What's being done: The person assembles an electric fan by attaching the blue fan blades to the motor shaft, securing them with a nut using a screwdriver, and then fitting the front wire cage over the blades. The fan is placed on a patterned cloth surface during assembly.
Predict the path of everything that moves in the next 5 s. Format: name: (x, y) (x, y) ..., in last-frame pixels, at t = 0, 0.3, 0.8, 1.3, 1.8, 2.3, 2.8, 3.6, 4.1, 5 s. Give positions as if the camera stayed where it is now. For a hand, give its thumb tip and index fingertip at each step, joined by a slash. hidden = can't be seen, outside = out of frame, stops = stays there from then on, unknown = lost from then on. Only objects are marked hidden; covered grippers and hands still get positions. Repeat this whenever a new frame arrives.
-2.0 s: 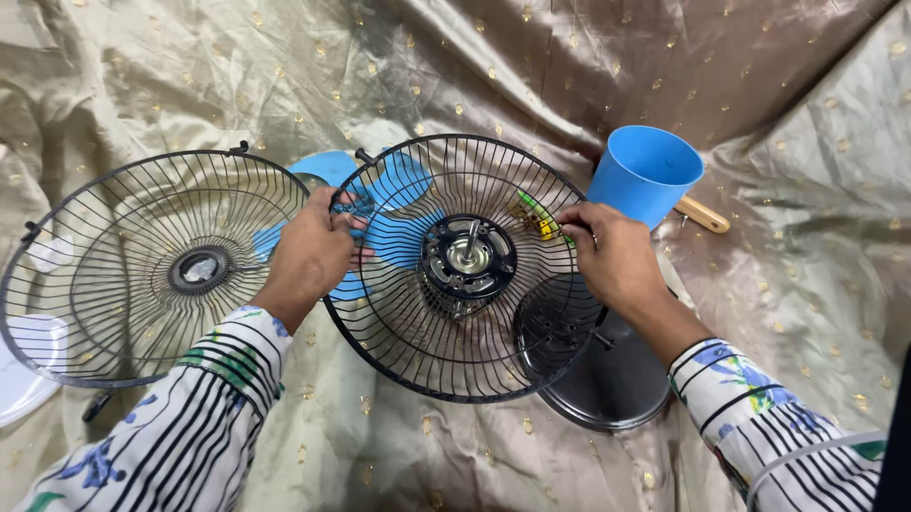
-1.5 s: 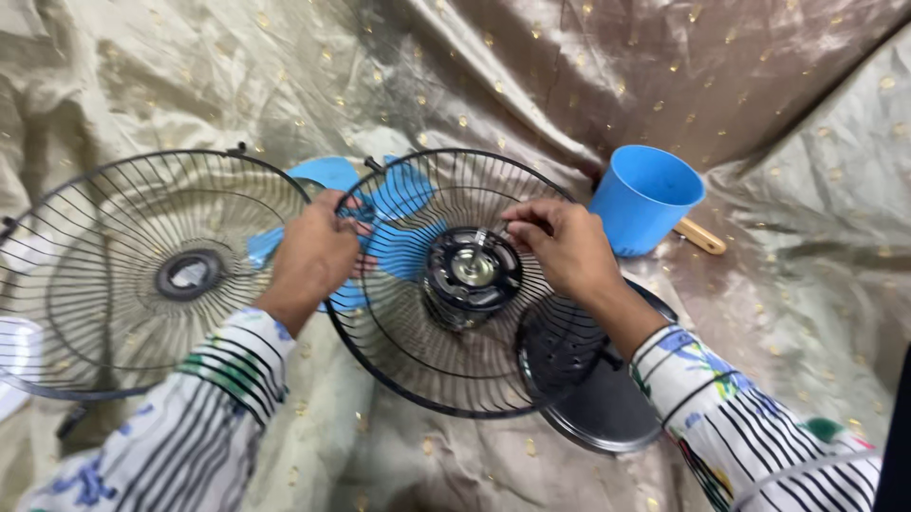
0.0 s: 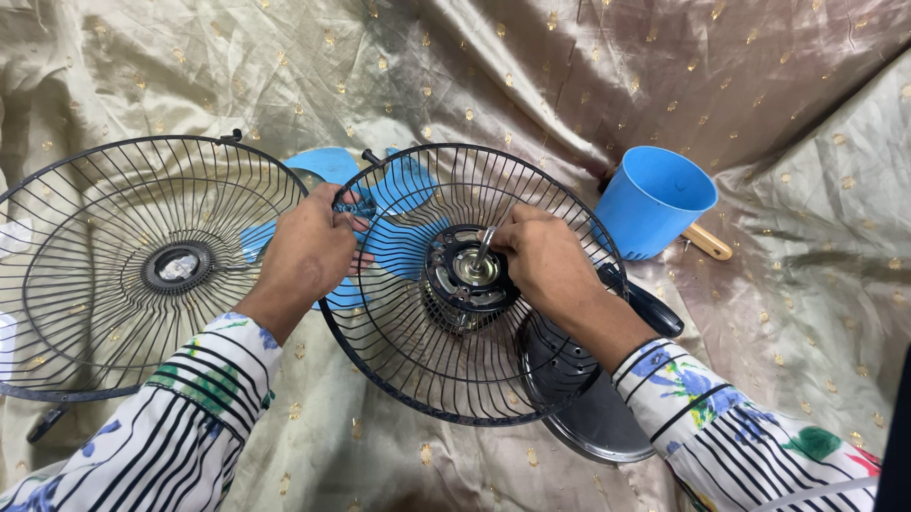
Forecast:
small metal screw: hidden hidden (499, 243) (471, 282) (461, 287) (470, 284) (462, 285) hidden hidden (459, 287)
right hand: (509, 250)/(493, 245) (518, 263)/(486, 243) (520, 253)/(505, 232) (481, 288)/(483, 283) (479, 289)/(466, 280) (487, 283)/(481, 275) (479, 285)/(467, 273) (462, 290)/(466, 280) (451, 292)/(473, 283) (471, 288)/(466, 274)

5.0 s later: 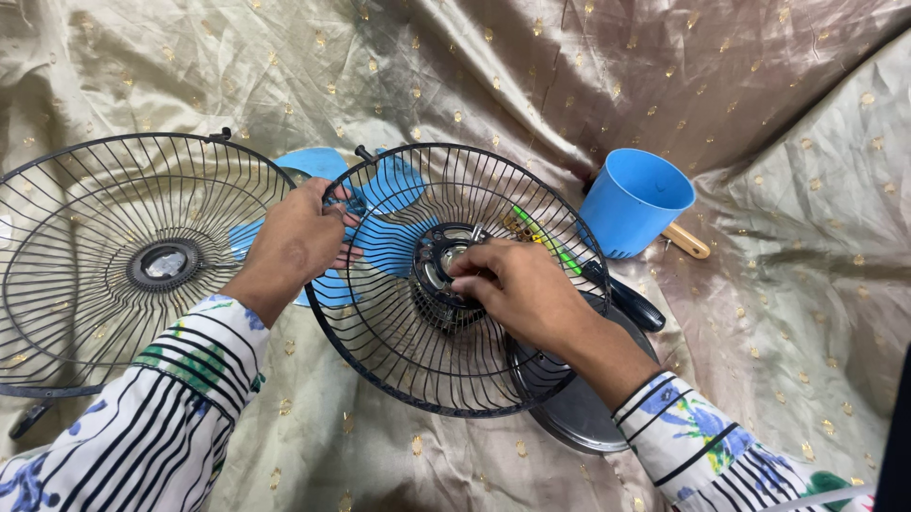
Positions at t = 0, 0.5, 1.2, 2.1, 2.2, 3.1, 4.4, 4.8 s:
black-handled screwdriver: (609, 287) (609, 287) (609, 287) (612, 287) (615, 285) (616, 174) (535, 149) (546, 158)
left hand: (338, 209)/(348, 202) (340, 210)/(349, 204) (339, 210)/(345, 202) (477, 276)/(470, 253) (473, 274)/(466, 259) (475, 277)/(467, 263) stops
right hand: (462, 285)/(457, 271) (453, 292)/(462, 283) (506, 295)/(462, 286) (622, 305)/(646, 299) (624, 304)/(656, 296) (656, 138)/(682, 131) (557, 90)/(579, 66) (554, 112)/(586, 72)

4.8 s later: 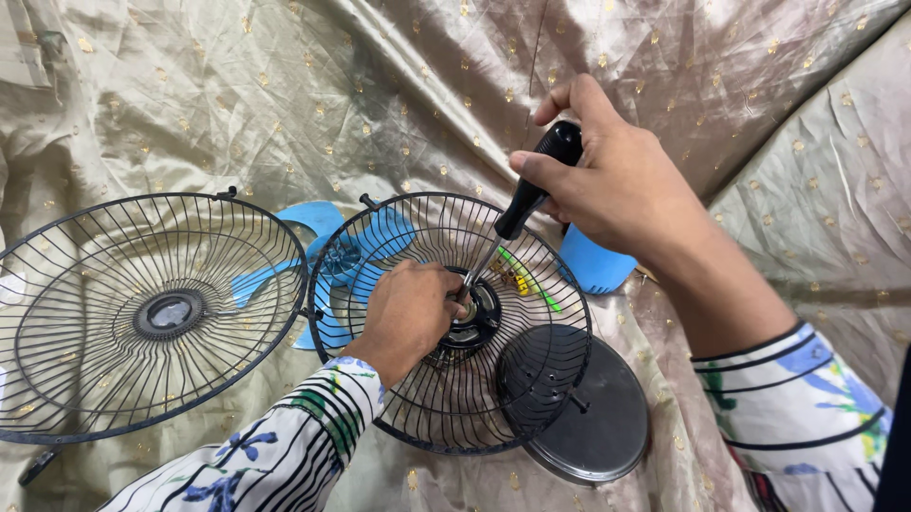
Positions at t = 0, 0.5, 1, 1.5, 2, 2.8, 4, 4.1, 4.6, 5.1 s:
black-handled screwdriver: (522, 203) (522, 205) (527, 210) (535, 207) (530, 205) (528, 212) (536, 213) (537, 215) (523, 214) (515, 210)
right hand: (527, 162)/(553, 127) (517, 156)/(570, 154) (550, 177)/(566, 160) (533, 148)/(557, 120) (532, 165)/(567, 152) (529, 206)/(551, 169) (527, 172)/(588, 185) (530, 182)/(586, 187) (522, 208)/(534, 167) (495, 190)/(535, 152)

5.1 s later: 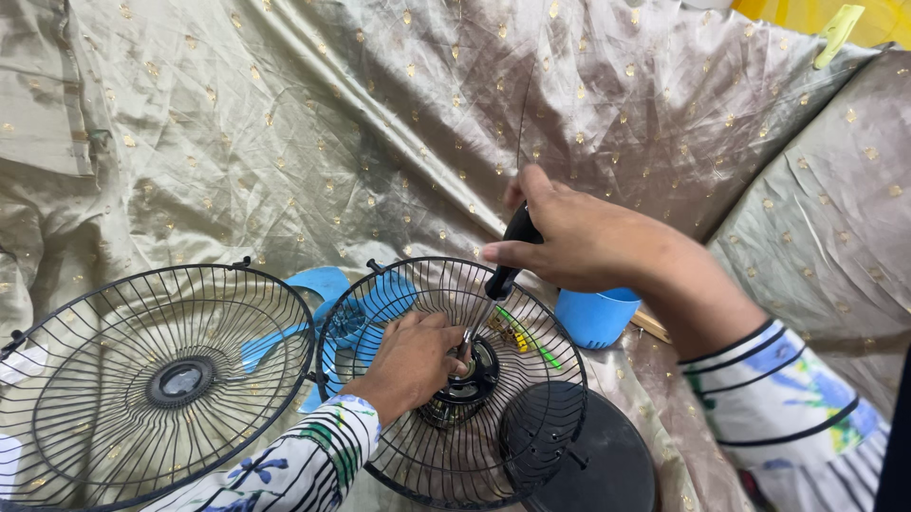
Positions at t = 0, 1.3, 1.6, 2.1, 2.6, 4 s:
black-handled screwdriver: (508, 269) (512, 272) (533, 267) (529, 289) (499, 302) (498, 305)
left hand: (462, 374)/(464, 353) (466, 372)/(462, 351) (463, 369)/(465, 344) (383, 325)/(371, 283) (362, 345)/(341, 325) (344, 321)/(354, 309)
right hand: (490, 251)/(524, 216) (500, 245)/(552, 254) (534, 227)/(574, 228) (539, 229)/(570, 232) (500, 252)/(534, 244) (514, 272)/(504, 234)

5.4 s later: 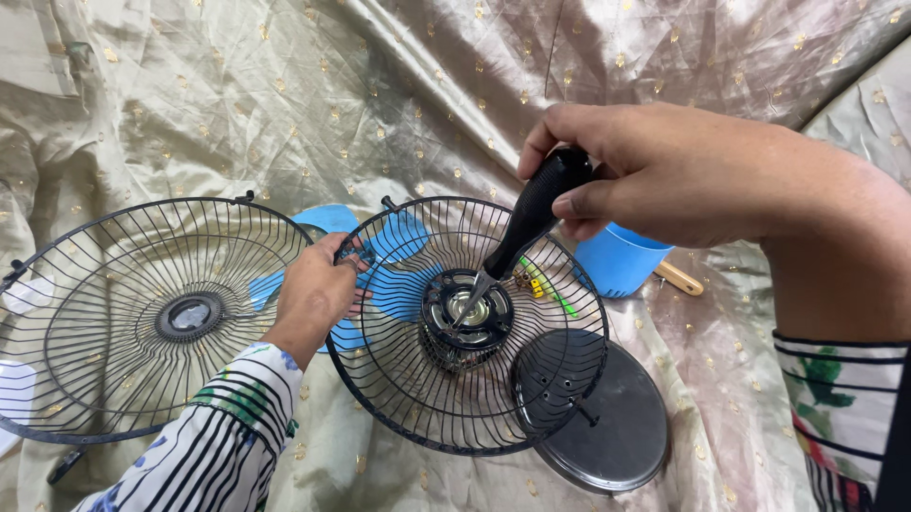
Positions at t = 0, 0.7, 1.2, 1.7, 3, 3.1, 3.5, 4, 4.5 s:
right hand: (529, 205)/(514, 167) (533, 187)/(589, 195) (539, 201)/(565, 193) (538, 207)/(516, 176) (540, 177)/(596, 208) (525, 202)/(558, 182) (529, 188)/(587, 225) (536, 188)/(594, 225) (555, 201)/(551, 191)

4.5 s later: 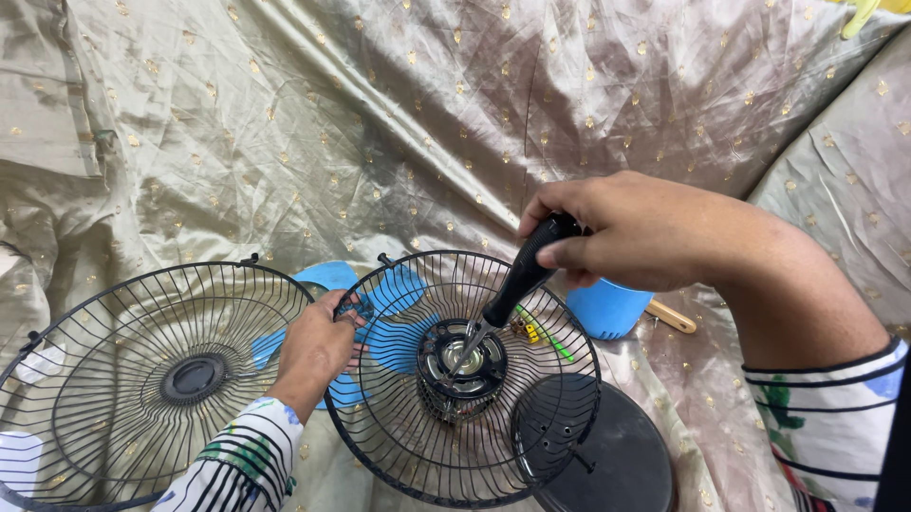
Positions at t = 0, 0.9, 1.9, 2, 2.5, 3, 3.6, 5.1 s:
black-handled screwdriver: (510, 296) (508, 299) (495, 309) (501, 306) (512, 309) (537, 313) (614, 280) (580, 350)
right hand: (535, 255)/(532, 245) (524, 230)/(585, 264) (516, 291)/(554, 274) (508, 290)/(529, 233) (494, 281)/(523, 221) (543, 307)/(552, 297) (655, 292)/(643, 280) (593, 371)/(592, 345)

